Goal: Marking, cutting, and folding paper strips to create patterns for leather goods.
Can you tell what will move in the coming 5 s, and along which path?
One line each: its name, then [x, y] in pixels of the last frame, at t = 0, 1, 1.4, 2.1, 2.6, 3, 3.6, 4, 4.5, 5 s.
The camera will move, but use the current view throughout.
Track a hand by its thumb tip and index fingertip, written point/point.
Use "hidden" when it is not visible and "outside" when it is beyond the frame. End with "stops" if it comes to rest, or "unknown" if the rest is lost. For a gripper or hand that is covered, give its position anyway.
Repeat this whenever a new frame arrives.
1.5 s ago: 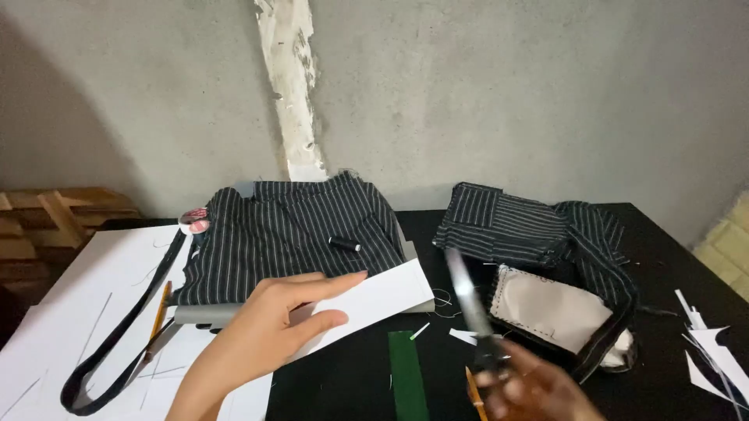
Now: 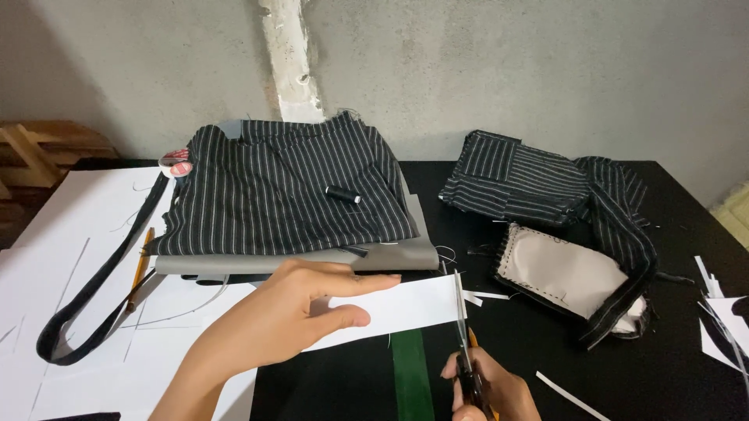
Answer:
wide white paper strip: [345, 318] [343, 318] [343, 320] [332, 298] [352, 305] [351, 317] [347, 312] [350, 315] stops
scissors with amber handles: [466, 357] [465, 355] [464, 355] [499, 326] [509, 296] [487, 323] [476, 337] stops
left hand: [368, 318]/[399, 277] [366, 317]/[397, 278] [366, 320]/[399, 279] [364, 280]/[369, 228] [369, 263]/[372, 263] [388, 289]/[396, 256] [383, 301]/[398, 268] [386, 305]/[402, 274] stops
right hand: [445, 398]/[444, 378] [439, 394]/[446, 388] [439, 394]/[446, 389] [508, 356]/[517, 321] [508, 324]/[521, 301] [486, 347]/[473, 345] [468, 370]/[462, 370] [464, 379]/[463, 368] stops

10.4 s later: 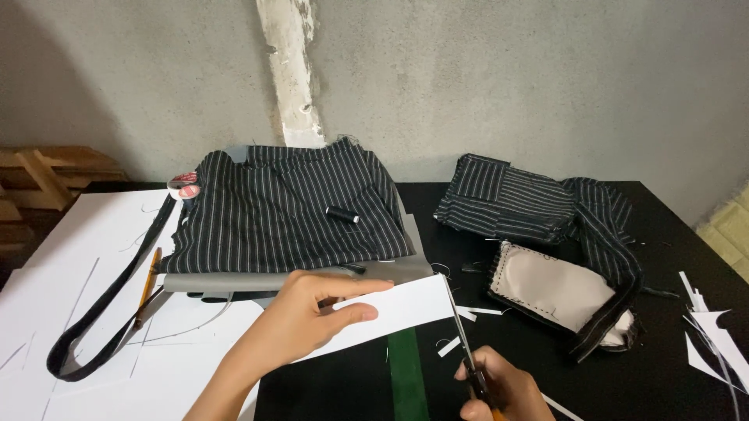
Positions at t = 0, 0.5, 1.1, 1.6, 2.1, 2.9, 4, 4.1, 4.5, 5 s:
scissors with amber handles: [468, 354] [465, 353] [466, 353] [465, 353] [465, 353] [467, 352] [469, 348] [469, 348] [469, 348] [483, 342]
left hand: [376, 314]/[391, 284] [373, 312]/[389, 282] [372, 311]/[387, 281] [371, 310]/[386, 282] [371, 312]/[386, 282] [379, 323]/[398, 294] stops
right hand: [457, 392]/[458, 386] [455, 397]/[459, 386] [458, 394]/[458, 385] [456, 397]/[459, 388] [451, 394]/[461, 389] [470, 395]/[456, 383] [463, 397]/[460, 381] [461, 395]/[459, 384] [463, 392]/[460, 384] [474, 377]/[467, 367]

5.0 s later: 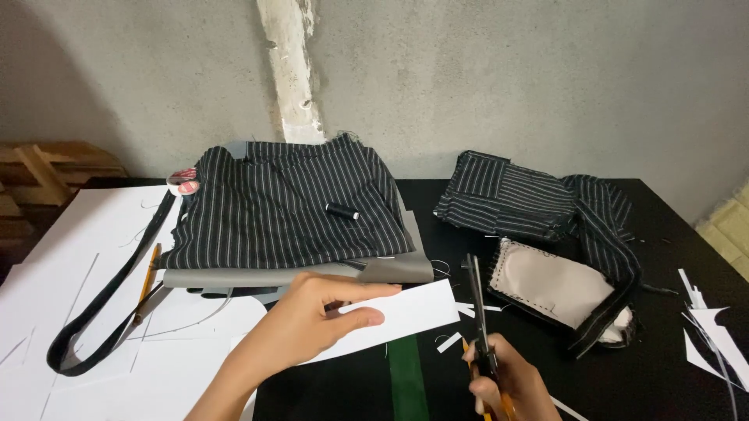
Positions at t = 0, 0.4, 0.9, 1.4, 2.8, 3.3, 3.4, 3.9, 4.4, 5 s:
wide white paper strip: [350, 329] [348, 322] [349, 324] [349, 324] [338, 321] [342, 307] [349, 312] [341, 306] [340, 322] [344, 351]
scissors with amber handles: [483, 339] [469, 349] [468, 350] [468, 350] [498, 314] [505, 315] [505, 312] [496, 310] stops
green ruler: [407, 381] [407, 381] [407, 381] [407, 381] [407, 381] [407, 381] [407, 381] [407, 381] [457, 368] [478, 395]
orange pencil: [480, 392] [480, 392] [480, 392] [480, 392] [480, 392] [480, 392] [480, 392] [480, 392] [498, 386] outside
small rectangular paper scrap: [449, 343] [449, 343] [449, 343] [449, 343] [449, 343] [449, 343] [449, 343] [449, 343] [477, 340] [487, 338]
left hand: [382, 319]/[399, 288] [379, 314]/[395, 282] [381, 318]/[396, 284] [379, 319]/[395, 286] [377, 314]/[386, 274] [370, 287]/[377, 279] [377, 293]/[388, 280] [366, 281]/[373, 243] [376, 347]/[383, 288] [340, 407]/[357, 333]
right hand: [474, 373]/[466, 364] [464, 388]/[452, 380] [462, 381]/[455, 381] [456, 391]/[457, 378] [492, 344]/[509, 320] [523, 346]/[526, 319] [528, 339]/[524, 314] outside/[414, 365] outside/[429, 397] [507, 342]/[501, 336]

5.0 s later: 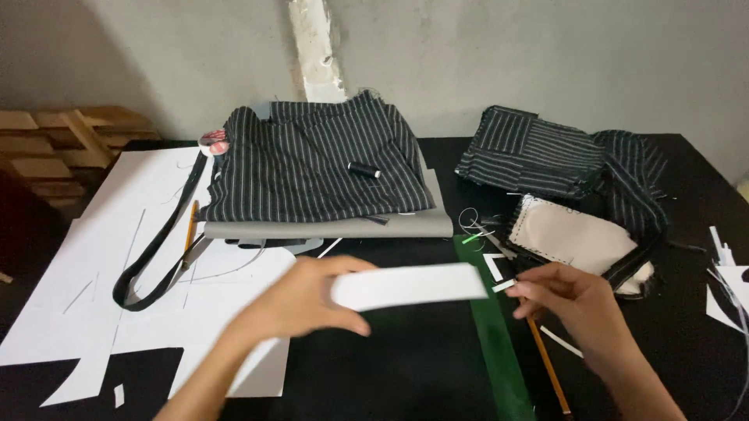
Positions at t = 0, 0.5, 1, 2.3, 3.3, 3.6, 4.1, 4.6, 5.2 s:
wide white paper strip: [369, 290] [367, 307] [379, 317] [416, 340] stops
narrow pinstriped fabric strip: [653, 237] [653, 237] [653, 237] [498, 323] [423, 348] [415, 344] [420, 347] [425, 360] [517, 327]
left hand: [365, 334]/[380, 274] [341, 351]/[355, 290] [275, 320]/[279, 312] [488, 337]/[484, 329] [307, 348]/[303, 347] [287, 345]/[295, 339] [308, 334]/[310, 335] [388, 353]/[417, 332] [394, 314]/[412, 298]
right hand: [521, 286]/[516, 282] [467, 307]/[461, 300] [486, 311]/[494, 317] [553, 332]/[545, 342] [540, 332]/[550, 347] [542, 325]/[545, 340] [537, 323]/[529, 329] [435, 388]/[435, 379] [511, 321]/[506, 305]

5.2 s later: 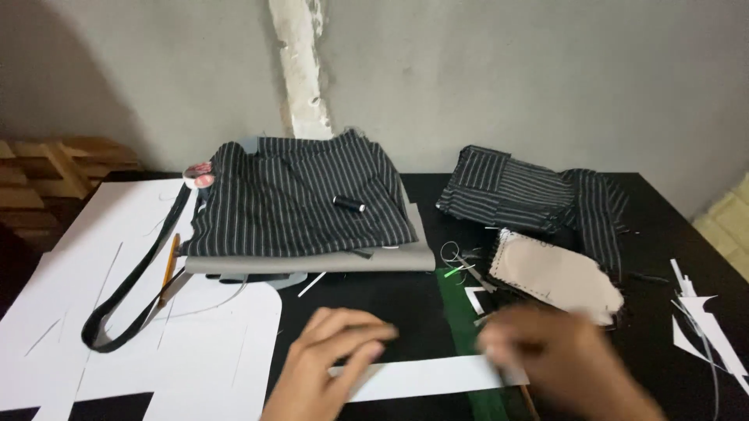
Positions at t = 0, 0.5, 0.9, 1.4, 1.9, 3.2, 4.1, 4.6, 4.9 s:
wide white paper strip: [421, 377] [414, 379] [392, 371] [325, 365] [341, 353] stops
green ruler: [470, 345] [470, 345] [470, 345] [470, 345] [470, 345] [417, 353] stops
orange pencil: [527, 398] [527, 398] [527, 398] [527, 398] [513, 384] [417, 379] stops
narrow pinstriped fabric strip: [497, 357] [578, 204] stops
long thin paper offcut: [573, 397] [573, 397] [565, 397] [556, 397] [501, 354] [465, 342] [465, 342] [432, 341] [482, 417]
small rectangular paper scrap: [485, 317] [485, 317] [485, 317] [485, 317] [485, 317] [485, 317] [485, 317] [445, 336] hidden
small white paper scrap: [474, 301] [474, 301] [474, 301] [474, 301] [474, 301] [454, 323] [454, 330] hidden hidden
left hand: [379, 346]/[396, 330] [346, 411]/[348, 367] [331, 418]/[336, 380] outside [355, 378]/[356, 370] [420, 416]/[419, 407] [418, 410]/[419, 406] [418, 407]/[420, 403] [414, 415]/[427, 402]
right hand: [492, 351]/[486, 335] [580, 220]/[586, 205] [524, 399]/[525, 364] [563, 399]/[551, 389] [496, 358]/[496, 362] [466, 320]/[475, 287] [481, 290]/[455, 255] [441, 350]/[437, 304] outside/[472, 386]

